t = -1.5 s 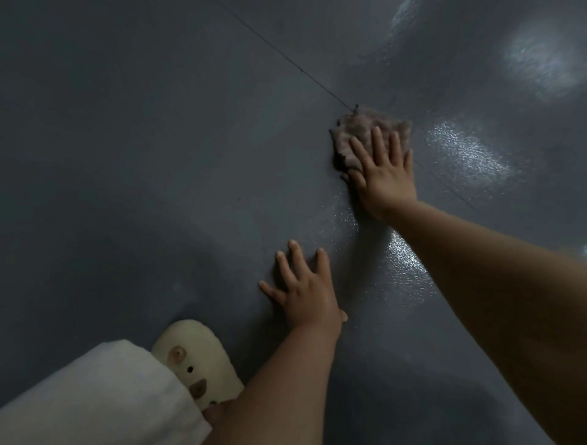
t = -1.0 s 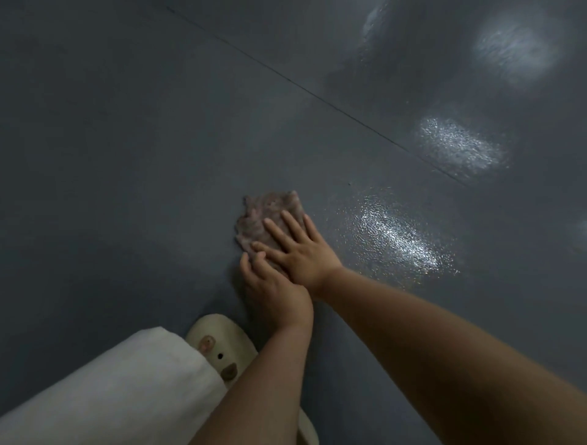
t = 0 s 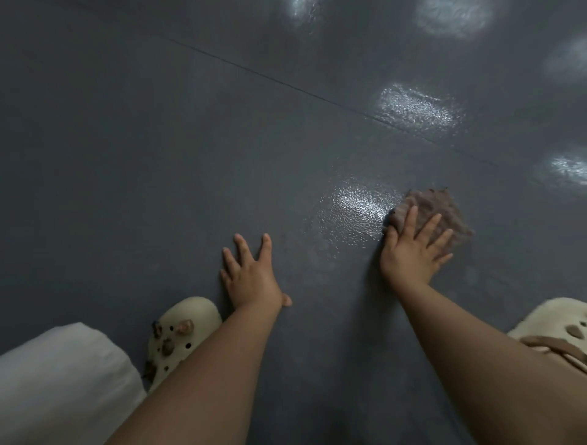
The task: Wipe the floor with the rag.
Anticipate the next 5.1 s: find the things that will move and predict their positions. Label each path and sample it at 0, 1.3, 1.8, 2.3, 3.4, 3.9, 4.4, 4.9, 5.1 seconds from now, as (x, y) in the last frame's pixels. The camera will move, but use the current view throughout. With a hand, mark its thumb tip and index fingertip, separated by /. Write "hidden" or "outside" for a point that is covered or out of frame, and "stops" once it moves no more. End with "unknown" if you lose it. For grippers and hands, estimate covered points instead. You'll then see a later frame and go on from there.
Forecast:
brown rag: (428, 223) (307, 141) (201, 189) (226, 244) (388, 251) (401, 275) (398, 252) (499, 277) (531, 294)
left hand: (289, 298)/(263, 230) (281, 286)/(263, 230) unknown
right hand: (389, 228)/(413, 206) (279, 158)/(290, 129) (184, 223)/(176, 192) (226, 279)/(216, 252) (360, 278)/(369, 244) (398, 314)/(411, 276) (364, 277)/(375, 240) (456, 291)/(481, 261) (480, 298)/(512, 276)

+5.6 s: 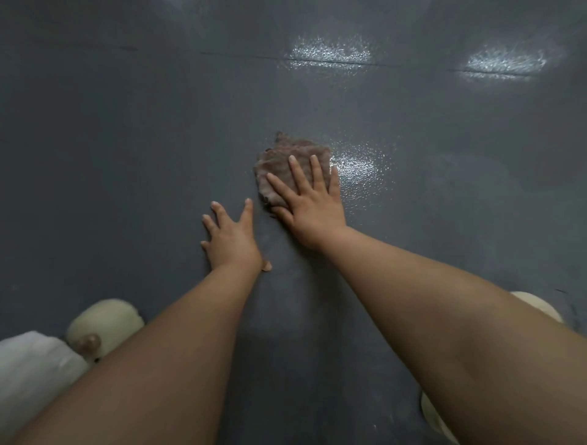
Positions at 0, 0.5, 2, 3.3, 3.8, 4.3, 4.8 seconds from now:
brown rag: (293, 172) (424, 184) (466, 200) (538, 258) (584, 226) outside (532, 136)
left hand: (270, 264)/(243, 195) (270, 264)/(245, 196) (397, 262)/(392, 182) (402, 264)/(401, 193) (461, 245)/(480, 174) (459, 239)/(478, 171) (456, 238)/(476, 170)
right hand: (272, 204)/(271, 168) (387, 196)/(412, 172) (436, 222)/(449, 188) (494, 248)/(531, 241) (542, 230)/(571, 212) (574, 193)/outside (495, 155)/(510, 125)

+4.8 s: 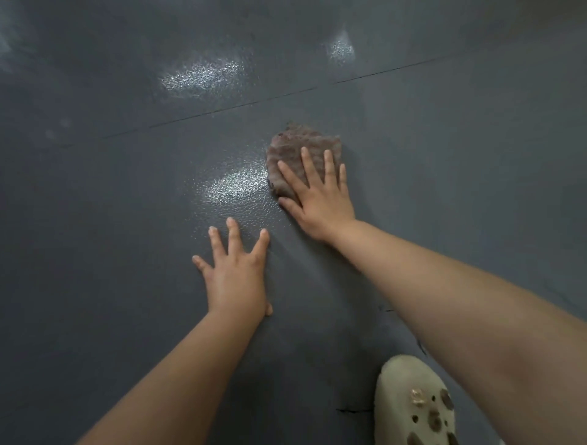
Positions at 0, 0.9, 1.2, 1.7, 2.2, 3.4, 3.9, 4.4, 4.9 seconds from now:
brown rag: (305, 163) (286, 307) (344, 289) (281, 345) (119, 417) (181, 241) (235, 284) outside outside
left hand: (270, 305)/(263, 221) (233, 371)/(207, 295) (234, 414)/(207, 331) outside/(141, 391) (156, 420)/(95, 388) (215, 245)/(201, 208) (270, 305)/(267, 264) outside outside/(56, 407)
right hand: (279, 195)/(282, 157) (251, 347)/(268, 307) (313, 310)/(333, 272) (227, 386)/(254, 346) (172, 411)/(177, 370) (272, 290)/(288, 257) (287, 299)/(296, 261) outside/(122, 393) outside/(90, 407)

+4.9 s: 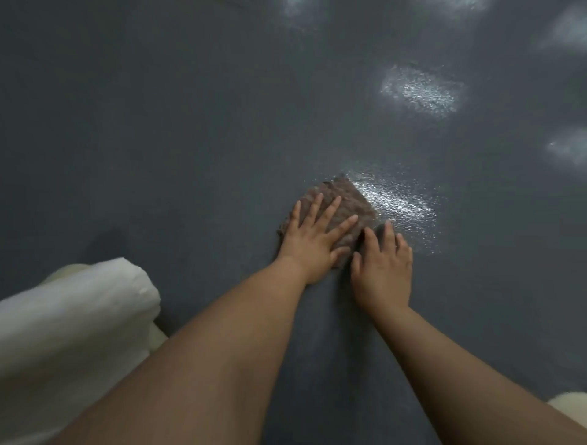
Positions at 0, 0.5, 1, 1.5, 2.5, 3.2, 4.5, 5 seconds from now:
brown rag: (330, 220) (182, 210) (141, 168) (243, 163) (157, 230) (123, 240) (352, 257) (329, 247)
left hand: (347, 244)/(354, 209) (223, 209)/(202, 183) (172, 165)/(149, 145) (275, 174)/(266, 145) (197, 226)/(170, 205) (158, 235)/(126, 221) (365, 296)/(377, 258) (288, 319)/(290, 236)
right hand: (356, 252)/(367, 225) (263, 236)/(273, 201) (257, 238)/(272, 200) (261, 243)/(274, 204) (278, 248)/(281, 210) (308, 257)/(314, 225) (374, 268)/(370, 253) (292, 258)/(308, 223)

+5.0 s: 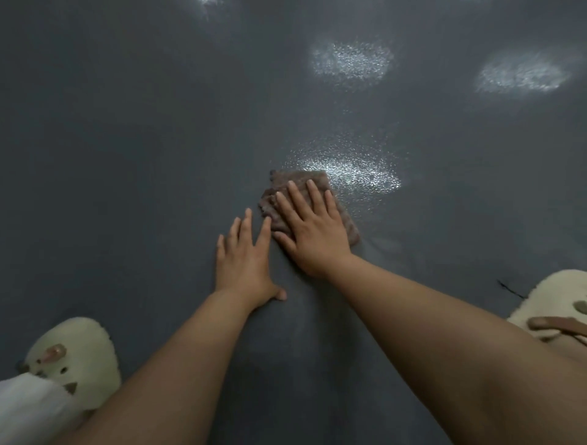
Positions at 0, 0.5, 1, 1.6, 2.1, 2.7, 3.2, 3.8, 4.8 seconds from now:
brown rag: (306, 209) (394, 211) (433, 222) (383, 256) (470, 245) (542, 293) (553, 256) (554, 311) (551, 356)
left hand: (287, 291)/(265, 209) (288, 291)/(268, 206) (287, 290)/(268, 206) (287, 293)/(269, 207) (416, 301)/(434, 229) (476, 315)/(488, 254) (469, 330)/(484, 254) (472, 332)/(486, 255) (474, 333)/(485, 255)
right hand: (273, 229)/(279, 192) (361, 206)/(377, 177) (410, 225)/(418, 196) (368, 278)/(361, 249) (439, 250)/(454, 217) (506, 290)/(528, 265) (522, 257)/(534, 227) (522, 299)/(533, 287) (514, 334)/(536, 328)

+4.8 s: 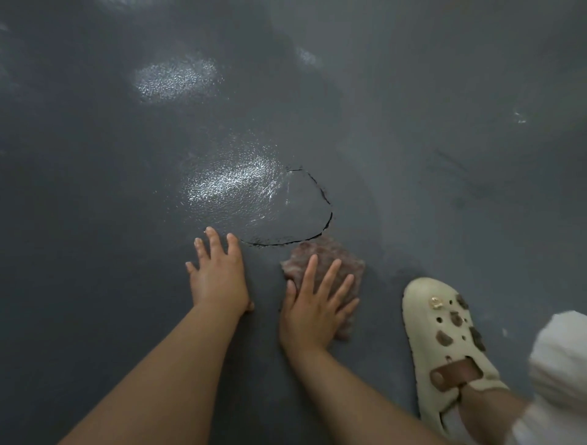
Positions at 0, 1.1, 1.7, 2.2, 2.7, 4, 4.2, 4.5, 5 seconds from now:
brown rag: (324, 280) (334, 184) (472, 193) (436, 174) (339, 138) (386, 223) (365, 259) (256, 328) (236, 243)
left hand: (252, 303)/(227, 229) (300, 228)/(289, 180) (354, 250)/(340, 190) (360, 251)/(346, 189) (342, 265)/(337, 191) (300, 338)/(282, 259) (256, 373)/(233, 279) (223, 423)/(178, 329) (219, 420)/(170, 331)
right hand: (287, 281)/(310, 262) (312, 194)/(315, 165) (458, 187)/(476, 177) (415, 161)/(432, 147) (322, 140)/(322, 116) (367, 232)/(379, 206) (331, 265)/(349, 239) (244, 373)/(237, 333) (203, 262)/(204, 228)

